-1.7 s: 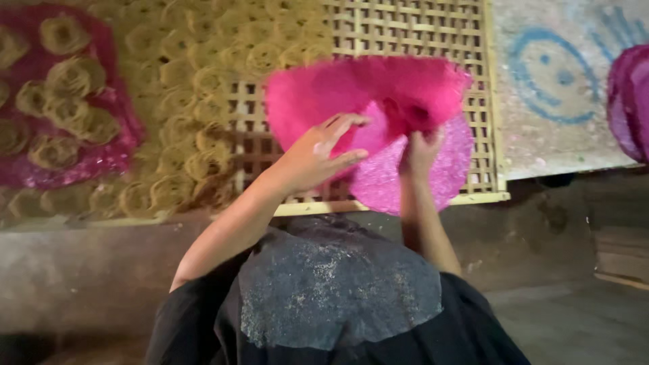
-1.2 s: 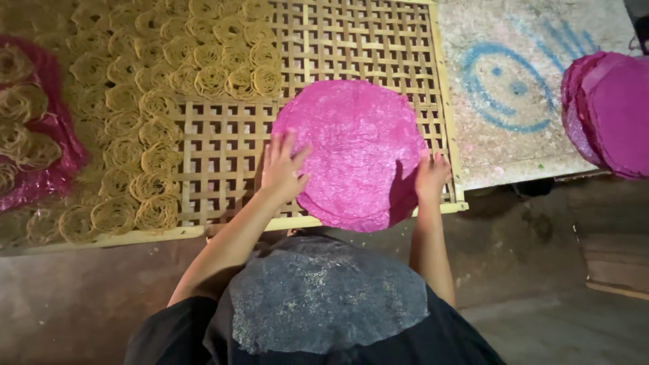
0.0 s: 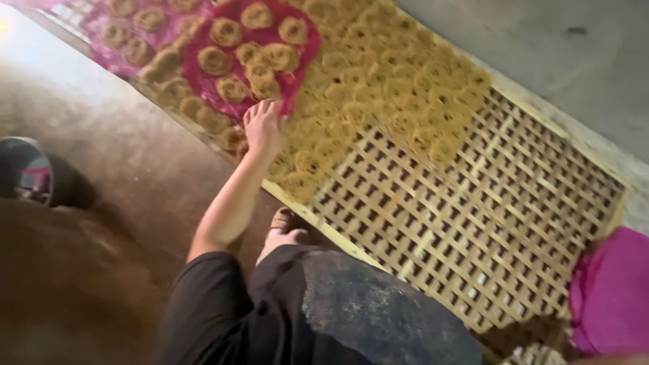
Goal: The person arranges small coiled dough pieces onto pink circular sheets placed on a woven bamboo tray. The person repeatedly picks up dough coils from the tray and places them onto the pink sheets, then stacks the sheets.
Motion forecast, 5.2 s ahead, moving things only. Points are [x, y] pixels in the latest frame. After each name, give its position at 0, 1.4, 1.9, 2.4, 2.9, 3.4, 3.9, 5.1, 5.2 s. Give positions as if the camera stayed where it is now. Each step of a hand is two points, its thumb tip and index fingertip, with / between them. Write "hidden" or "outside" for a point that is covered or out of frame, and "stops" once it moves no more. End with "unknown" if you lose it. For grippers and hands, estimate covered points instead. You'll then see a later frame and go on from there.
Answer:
dough coil: hidden [398, 152] [399, 135] [384, 145] [407, 158] [404, 154] [400, 148] stops
dough coil: [281, 57] [281, 57] [304, 59] [339, 72] [331, 87] [393, 149] [419, 156] stops
dough coil: [266, 87] [266, 87] [266, 87] [266, 87] [266, 87] [266, 87] [298, 111] [404, 171] [431, 177]
left hand: [284, 119]/[280, 103] [286, 72]/[287, 55] [300, 67]/[296, 65] [343, 107]/[349, 92] [332, 97]/[324, 87] [389, 143]/[400, 127] [296, 125]/[291, 102] [376, 168]/[379, 152] [364, 138]/[366, 123]
right hand: [604, 312]/[622, 310] [405, 149]/[409, 138] [384, 134]/[397, 118] [398, 149]/[400, 139] [416, 168]/[430, 152] [397, 153]/[399, 147] [436, 179]/[449, 158] [416, 180]/[410, 176] [431, 186]/[432, 182]

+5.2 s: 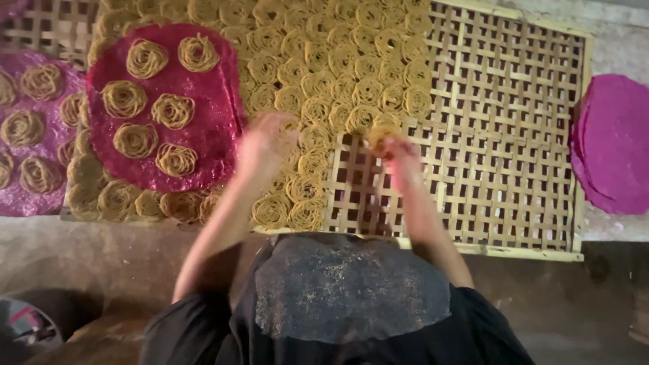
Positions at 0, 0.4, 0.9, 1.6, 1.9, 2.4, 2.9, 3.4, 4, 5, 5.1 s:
dough coil: [172, 111] [182, 110] [237, 113] [339, 142] [333, 153] stops
dough coil: [176, 159] [176, 159] [176, 159] [177, 146] [175, 148] [303, 187] [339, 176] [372, 171] stops
dough coil: [135, 140] [135, 140] [135, 140] [135, 140] [135, 140] [135, 140] [137, 132] [143, 129] [361, 193] [372, 196] [372, 196]
dough coil: [125, 98] [125, 98] [125, 98] [125, 98] [125, 98] [125, 98] [125, 98] [125, 98] [136, 99] [399, 195] [380, 215]
left hand: [298, 132]/[292, 115] [180, 119]/[160, 104] [240, 120]/[238, 110] [170, 145]/[158, 130] [169, 142]/[157, 134] [306, 193]/[303, 165] [148, 147]/[123, 130] [156, 130]/[145, 125] [140, 93]/[107, 77] [275, 104]/[269, 88] [236, 72]/[219, 57]
right hand: [388, 139]/[388, 133] [409, 131]/[416, 120] [378, 133]/[385, 121] [348, 146]/[356, 131] [348, 147]/[354, 131] [323, 168]/[310, 159] [341, 181]/[343, 154] [339, 178]/[344, 154] [371, 193]/[366, 183] [400, 202]/[395, 191] [390, 219]/[385, 209]

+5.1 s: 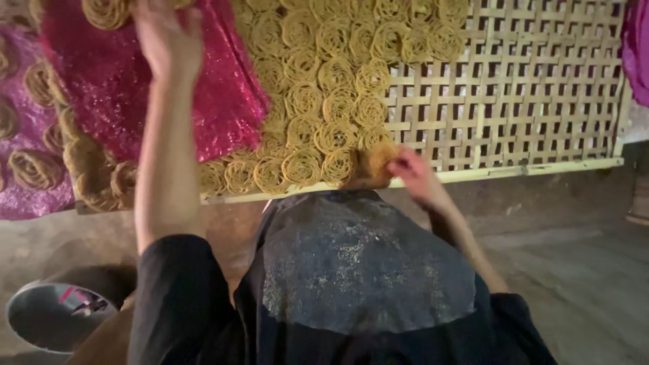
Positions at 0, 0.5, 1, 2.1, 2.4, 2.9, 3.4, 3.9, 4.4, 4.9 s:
dark pink round sheet: [152, 73] [152, 73] [152, 73] [152, 73] [152, 73] [152, 73] [152, 73] [152, 73] [162, 44] [153, 42]
dough coil: [380, 160] [370, 171] [375, 162] stops
dough coil: outside [165, 6] [287, 20] [337, 59] [433, 32] [420, 73] hidden hidden hidden hidden
dough coil: [105, 10] [105, 10] [105, 10] [105, 10] [105, 10] outside [282, 22] [396, 85] [393, 86] [406, 101]
left hand: [196, 6]/outside outside [279, 38]/[274, 16] [319, 109]/[323, 91] [243, 64]/[246, 49] [134, 14]/[99, 2] [292, 29]/[291, 13] [274, 64]/[261, 46] [252, 79]/[241, 66] [262, 93]/[240, 67]
right hand: [391, 164]/[386, 154] [379, 167]/[387, 147] [347, 90]/[338, 81] [344, 68]/[346, 66] [435, 27]/[442, 31] [418, 63]/[421, 67] [407, 56]/[389, 60] [404, 97]/[408, 87] [385, 83]/[392, 82] [420, 101]/[427, 89]

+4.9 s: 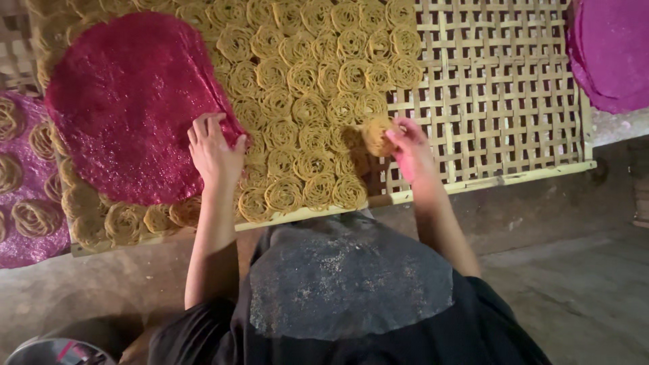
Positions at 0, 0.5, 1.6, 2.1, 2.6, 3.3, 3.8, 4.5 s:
dark pink round sheet: [140, 107] [117, 112] outside [500, 84] stops
magenta round sheet: [28, 180] [28, 180] [28, 180] [28, 180] [28, 180] [28, 180] outside outside
dough coil: [379, 136] [352, 141] hidden hidden hidden hidden hidden hidden
left hand: [244, 140]/[222, 119] [211, 130]/[188, 121] [371, 151]/[372, 121] [275, 186]/[264, 169] [189, 265]/[177, 258] [89, 192]/[68, 189] [56, 160]/[40, 157] outside
right hand: [392, 135]/[398, 124] [364, 131]/[371, 116] [589, 63]/[604, 59] [555, 76]/[572, 79] [216, 167]/[206, 151] [101, 52]/[94, 30] [121, 75]/[120, 63] outside

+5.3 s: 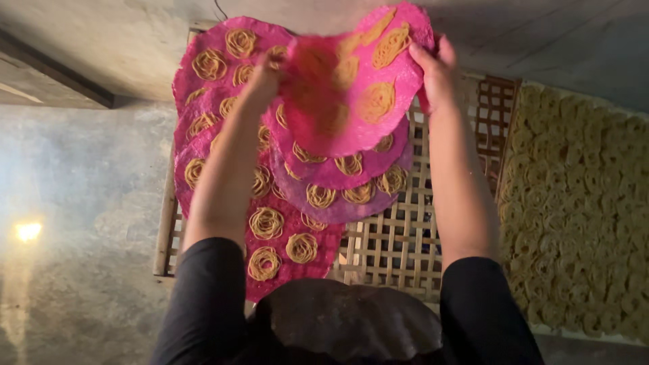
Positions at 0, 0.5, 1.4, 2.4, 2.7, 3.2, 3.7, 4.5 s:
magenta round sheet: [353, 81] [350, 115] [335, 134] [604, 338] [566, 287] [555, 299] stops
dough coil: hidden [376, 95] [376, 95] [376, 95] [376, 95] [605, 279] [620, 257] [578, 272]
dough coil: hidden outside outside outside outside outside [597, 333] [591, 317]
left hand: [286, 75]/[279, 59] [291, 105]/[284, 90] [276, 135]/[270, 121] [504, 194]/[514, 177] [502, 184]/[509, 172] [510, 274]/[514, 252] [511, 291]/[508, 275] [556, 313]/[555, 308]
right hand: [412, 47]/[417, 34] [406, 142]/[416, 138] [393, 136]/[406, 131] [619, 302]/[629, 302] [581, 290]/[595, 291] [563, 283]/[572, 274] [605, 242]/[605, 239] [574, 287]/[564, 284]

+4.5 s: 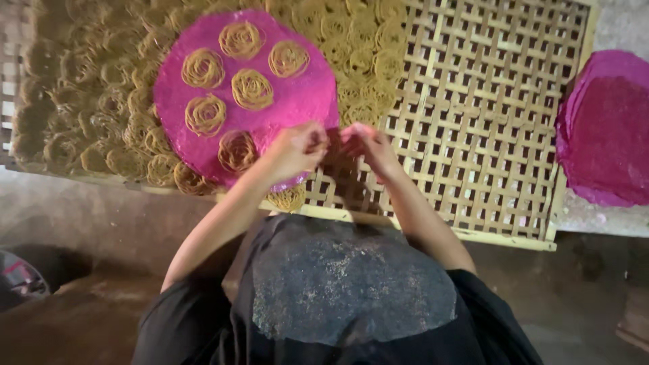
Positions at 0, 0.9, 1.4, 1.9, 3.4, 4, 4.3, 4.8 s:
dough coil: [330, 142] [364, 143] hidden hidden hidden hidden hidden hidden
dough coil: [288, 59] [303, 67] [355, 149] [325, 178] hidden hidden hidden hidden
dough coil: [237, 151] [237, 151] [237, 151] [244, 158] [323, 196] [330, 202] stops
dough coil: [206, 115] [206, 115] [206, 115] [206, 115] [221, 116] [374, 162] [368, 171] [358, 166]
dough coil: [251, 89] [251, 89] [251, 89] [251, 89] [251, 89] [251, 89] [266, 97] [262, 100]
left hand: [319, 152]/[319, 146] [292, 53]/[290, 45] [298, 143]/[297, 121] [242, 148]/[239, 139] [212, 112]/[204, 97] [284, 113]/[268, 87] [265, 96]/[251, 81] [251, 87]/[241, 69]
right hand: [353, 130]/[349, 132] [367, 146]/[377, 126] [359, 146]/[354, 137] [336, 178]/[337, 156] [328, 195]/[324, 177] [377, 167]/[375, 150] [367, 180]/[371, 158] [359, 167]/[361, 153]

